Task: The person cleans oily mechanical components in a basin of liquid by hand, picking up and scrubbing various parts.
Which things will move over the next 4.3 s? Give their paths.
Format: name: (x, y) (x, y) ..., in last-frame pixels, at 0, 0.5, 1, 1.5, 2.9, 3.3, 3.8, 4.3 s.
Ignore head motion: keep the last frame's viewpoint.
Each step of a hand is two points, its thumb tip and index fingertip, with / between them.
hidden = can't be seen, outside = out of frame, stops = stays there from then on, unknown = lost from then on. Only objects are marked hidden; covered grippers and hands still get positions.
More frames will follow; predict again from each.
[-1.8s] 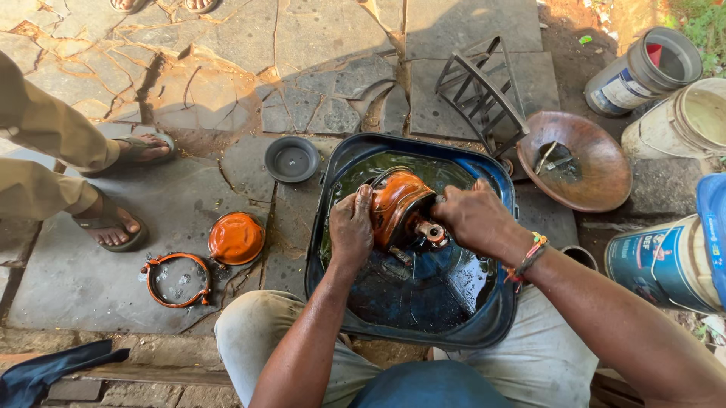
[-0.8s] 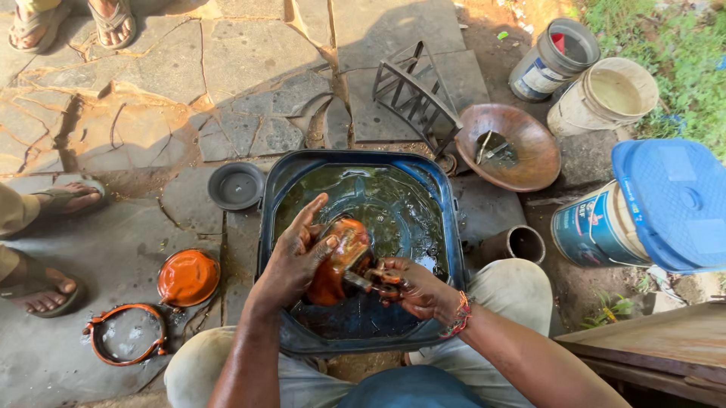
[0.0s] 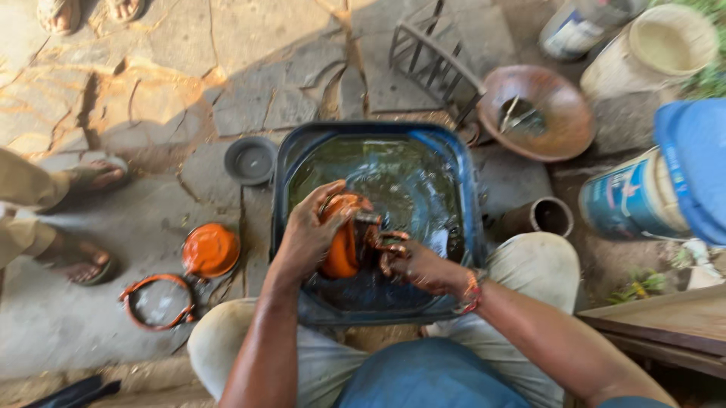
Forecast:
orange metal brake chamber housing: (347, 235) (351, 221) (349, 216) stops
small gray cleaning rag: (390, 265) (384, 275) (428, 226) (418, 183) (375, 156) (365, 189) (376, 181) hidden
left hand: (351, 214)/(343, 187) (355, 209)/(344, 179) (352, 202)/(342, 174) (351, 199)/(341, 176) stops
right hand: (384, 267)/(379, 263) (383, 276)/(375, 278) (438, 227)/(426, 228) (412, 199)/(411, 179) (379, 161)/(371, 152) (377, 192)/(367, 173) (378, 175)/(370, 172) (376, 206)/(368, 195)

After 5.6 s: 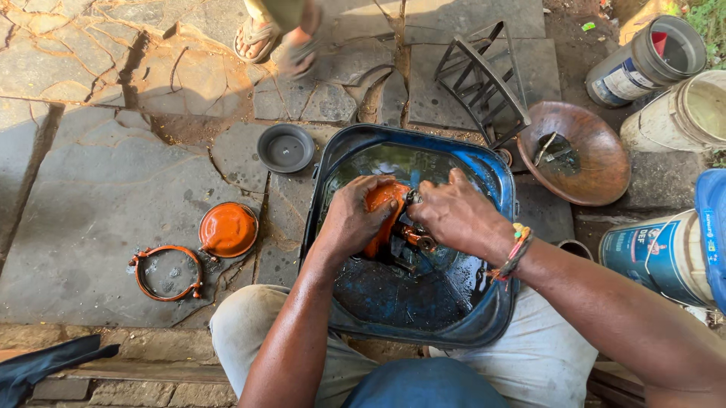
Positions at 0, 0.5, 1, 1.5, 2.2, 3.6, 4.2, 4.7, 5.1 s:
small gray cleaning rag: (413, 196) (451, 182) (422, 193) (432, 214) (454, 223) (435, 177) (422, 196) (419, 218) (421, 207)
right hand: (425, 205)/(418, 213) (453, 179)/(449, 159) (433, 218)/(419, 200) (433, 216)/(432, 211) (450, 205)/(458, 193) (437, 202)/(444, 165) (438, 213)/(415, 203) (435, 220)/(417, 185) (427, 225)/(421, 183)

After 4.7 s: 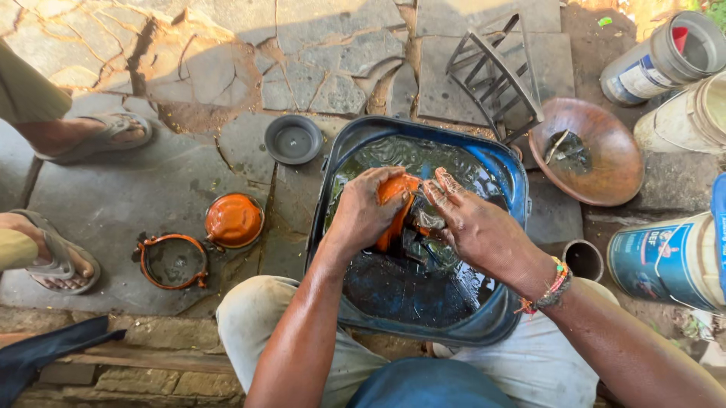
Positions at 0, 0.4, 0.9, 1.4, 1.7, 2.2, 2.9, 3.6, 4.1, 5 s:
small gray cleaning rag: (429, 213) (432, 202) (439, 188) (426, 200) (421, 201) (428, 189) (437, 202) (433, 200) (432, 198) (430, 195)
right hand: (445, 215)/(428, 179) (437, 221)/(433, 178) (437, 178)/(440, 196) (420, 214)/(426, 185) (435, 213)/(423, 186) (429, 205)/(436, 186) (428, 199)/(428, 190) (422, 205)/(419, 185) (431, 232)/(426, 199) (430, 209)/(437, 182)

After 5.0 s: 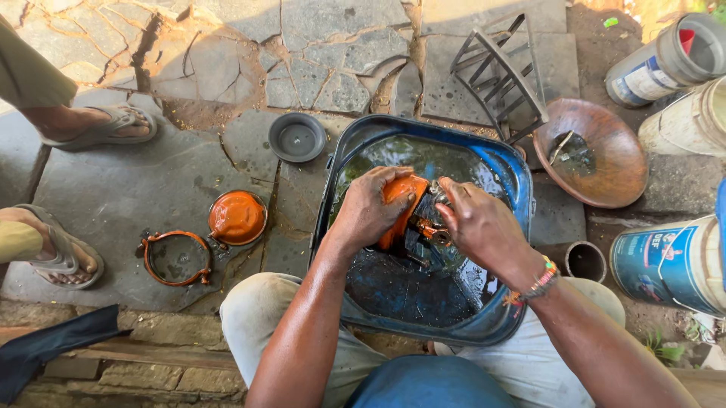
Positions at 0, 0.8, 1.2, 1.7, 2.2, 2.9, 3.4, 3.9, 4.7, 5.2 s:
orange metal brake chamber housing: (403, 211) (404, 214) (400, 213) (401, 213) (403, 210) (403, 204) (401, 195) (392, 185) (389, 213) (402, 216)
small gray cleaning rag: (437, 193) (433, 203) (435, 199) (437, 194) (439, 188) (459, 185) hidden hidden (440, 204) (427, 187)
left hand: (412, 197)/(408, 170) (410, 198)/(408, 172) (412, 200)/(408, 174) (412, 199)/(409, 173) (411, 194)/(405, 166) (409, 194)/(402, 163) (411, 198)/(373, 162) (395, 185)/(381, 183) (354, 194)/(354, 192) (421, 231)/(388, 161)
right hand: (437, 207)/(444, 180) (437, 209)/(452, 203) (440, 199)/(450, 204) (439, 206)/(452, 202) (460, 189)/(452, 182) (448, 186)/(447, 174) (442, 213)/(440, 199) (443, 222)/(436, 196) (434, 210)/(436, 190) (430, 193)/(424, 181)

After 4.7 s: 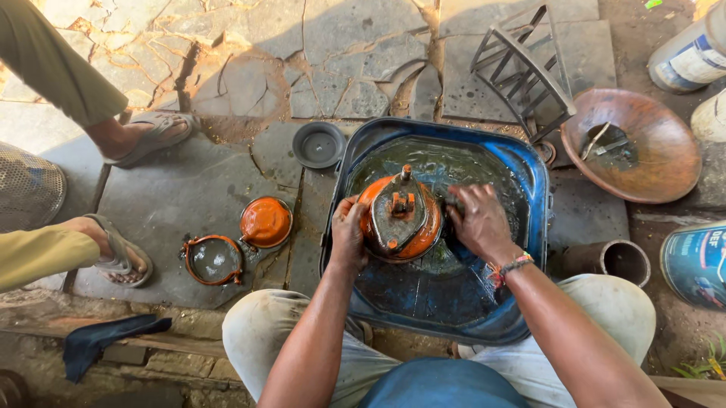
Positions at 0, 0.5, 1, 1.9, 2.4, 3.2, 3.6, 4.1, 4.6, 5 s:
orange metal brake chamber housing: (399, 219) (401, 222) (396, 218) (401, 217) (405, 211) (405, 209) (406, 214) (401, 213) (403, 217) (416, 211)
small gray cleaning rag: (453, 209) (429, 193) (420, 217) (405, 214) (452, 167) (406, 142) (503, 176) (402, 177) (449, 209) (466, 218)
left hand: (364, 201)/(365, 198) (419, 238)/(389, 169) (413, 231)/(390, 169) (415, 239)/(386, 168) (410, 234)/(387, 168) (414, 219)/(387, 169) (413, 222)/(388, 167) (411, 221)/(401, 177) (416, 218)/(402, 190) (394, 192)/(389, 174)
right hand: (447, 215)/(449, 194) (433, 199)/(426, 187) (409, 223)/(418, 212) (421, 203)/(423, 185) (456, 178)/(457, 166) (424, 158)/(409, 149) (511, 163)/(497, 159) (396, 140)/(400, 165) (450, 188)/(443, 189) (457, 192)/(443, 190)

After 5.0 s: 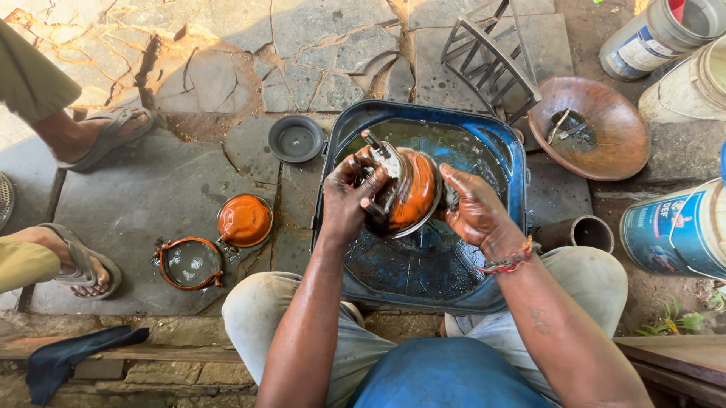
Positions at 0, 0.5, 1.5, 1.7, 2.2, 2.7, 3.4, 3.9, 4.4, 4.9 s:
orange metal brake chamber housing: (405, 190) (407, 186) (396, 188) (389, 186) (392, 179) (396, 182) (375, 182) (379, 187) (381, 181) (382, 182)
small gray cleaning rag: (451, 195) (444, 206) hidden hidden (441, 188) (433, 172) (453, 175) (465, 176) (414, 176) (417, 178)
left hand: (383, 173)/(376, 156) (373, 161)/(375, 155) (383, 175)/(365, 149) (366, 171)/(351, 149) (348, 163)/(350, 156) (338, 171)/(373, 155) (331, 172)/(356, 159) (338, 175)/(357, 167) (345, 176)/(361, 168) (347, 173)/(365, 165)
right hand: (442, 170)/(428, 170) (433, 188)/(417, 172) (426, 157)/(427, 158) (420, 198)/(422, 186) (445, 177)/(440, 170) (436, 160)/(431, 153) (438, 208)/(430, 195) (456, 179)/(454, 164) (407, 175)/(416, 172) (408, 181)/(407, 177)

